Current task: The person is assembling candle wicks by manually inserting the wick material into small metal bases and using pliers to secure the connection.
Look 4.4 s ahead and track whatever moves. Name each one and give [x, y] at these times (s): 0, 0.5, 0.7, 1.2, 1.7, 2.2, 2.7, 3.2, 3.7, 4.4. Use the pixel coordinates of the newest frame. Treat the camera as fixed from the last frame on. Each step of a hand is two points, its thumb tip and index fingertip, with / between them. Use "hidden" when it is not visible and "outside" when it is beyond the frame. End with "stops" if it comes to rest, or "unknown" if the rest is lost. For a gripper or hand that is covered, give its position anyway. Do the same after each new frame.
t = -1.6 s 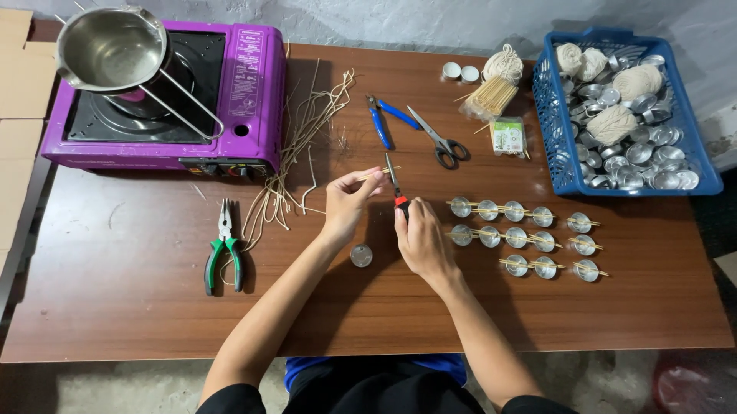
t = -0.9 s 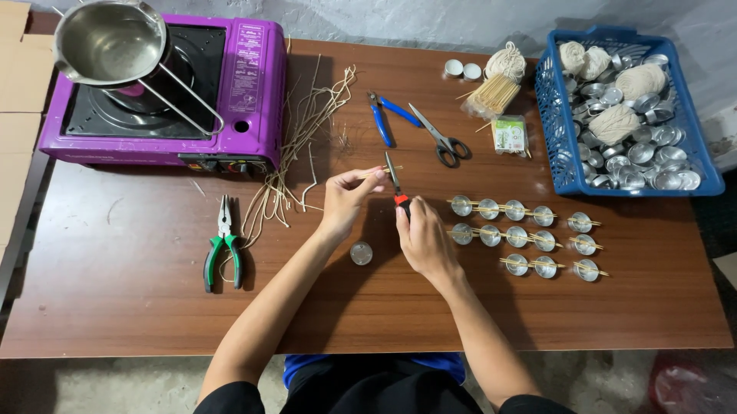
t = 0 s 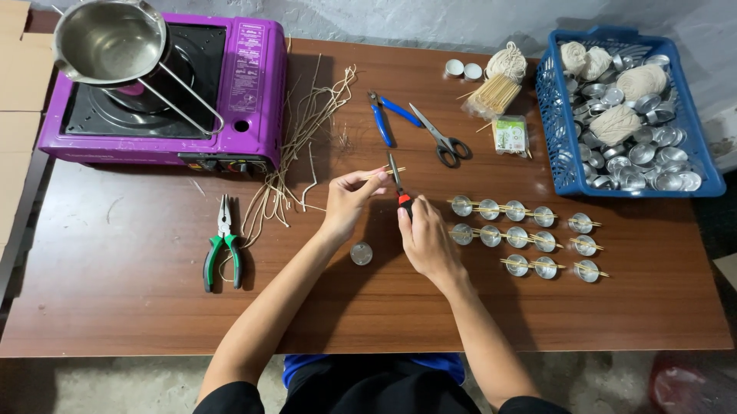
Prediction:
red and black pliers: [402, 194] [402, 195] [401, 194] [404, 194] [397, 196] [401, 196] [398, 198] [397, 196] [399, 196] [496, 134]
wooden stick wick holder: [383, 173] [385, 173] [384, 173] [381, 173] [378, 173] [381, 170] [380, 171] [381, 171] [380, 172] [339, 153]
left hand: [388, 174]/[386, 167] [389, 174]/[385, 167] [390, 174]/[386, 167] [388, 175]/[383, 165] [385, 175]/[379, 163] [387, 172]/[383, 165] [387, 171]/[384, 166] [389, 173]/[387, 169] [388, 173]/[386, 170] [341, 154]/[346, 147]
right hand: [399, 210]/[406, 213] [401, 209]/[404, 212] [400, 209]/[405, 212] [402, 207]/[403, 210] [397, 211]/[401, 217] [399, 211]/[402, 217] [398, 211]/[402, 216] [394, 212]/[401, 216] [397, 211]/[403, 212] [492, 145]/[504, 149]

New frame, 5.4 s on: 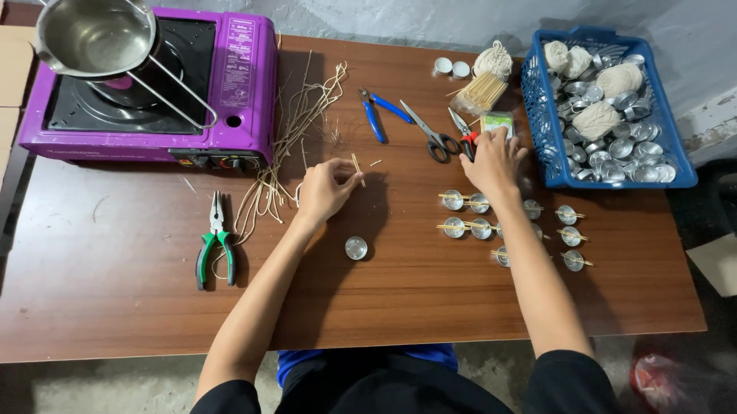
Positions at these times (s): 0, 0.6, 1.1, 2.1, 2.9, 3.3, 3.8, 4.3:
wooden stick wick holder: [358, 170] [391, 176] [412, 185] [397, 183] stops
left hand: [362, 175]/[356, 167] [384, 182]/[381, 172] [375, 170]/[369, 169] [381, 175]/[378, 173] [380, 178]/[379, 174] [381, 179]/[378, 174] [380, 176]/[379, 175] [384, 183]/[377, 165]
right hand: [464, 157]/[480, 147] [398, 187]/[398, 177] [409, 188]/[411, 182] [400, 188]/[400, 183] stops

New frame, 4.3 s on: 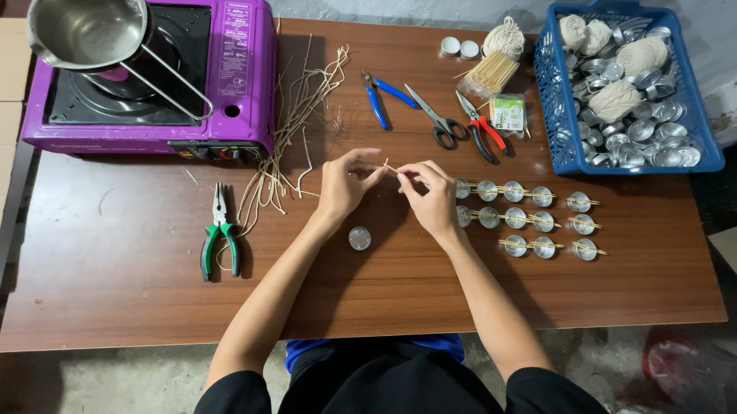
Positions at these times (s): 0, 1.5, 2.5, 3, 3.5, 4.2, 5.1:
short wick piece: [385, 163] [392, 177] [393, 178] [393, 176] [393, 178] [392, 181] [395, 176]
left hand: [388, 171]/[381, 152] [392, 181]/[391, 169] [391, 181]/[391, 173] [392, 178]/[392, 171] [396, 184]/[396, 176] stops
right hand: [403, 174]/[400, 172] [397, 183]/[394, 177] [396, 180]/[394, 176] [397, 181]/[395, 176] [400, 181]/[397, 176] [394, 187]/[394, 181] [388, 183]/[386, 178]

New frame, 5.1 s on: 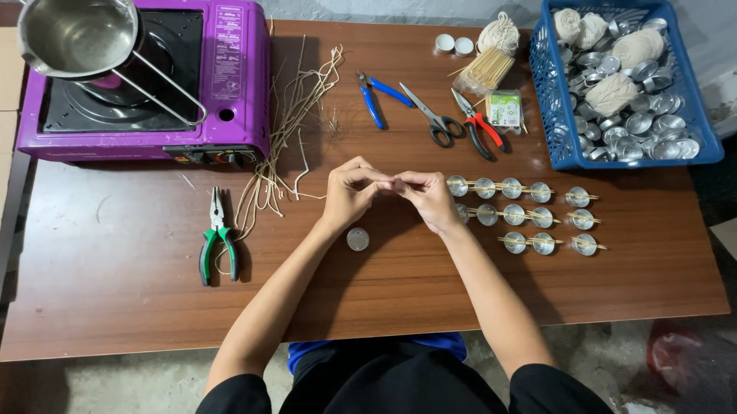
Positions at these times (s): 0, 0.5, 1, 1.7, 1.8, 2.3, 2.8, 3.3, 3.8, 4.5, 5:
left hand: [391, 181]/[389, 179] [388, 174]/[388, 166] [384, 167]/[384, 164] [390, 175]/[389, 169] [387, 174]/[387, 168] [392, 174]/[391, 170] [393, 175]/[392, 180] [390, 171]/[390, 176] [390, 173]/[388, 180] stops
right hand: [385, 183]/[383, 178] [391, 172]/[384, 169] [392, 175]/[393, 170] [389, 183]/[391, 165] [392, 183]/[393, 165] [401, 172]/[399, 172] [400, 173]/[397, 172] [391, 176]/[390, 170] [395, 178]/[394, 177] stops

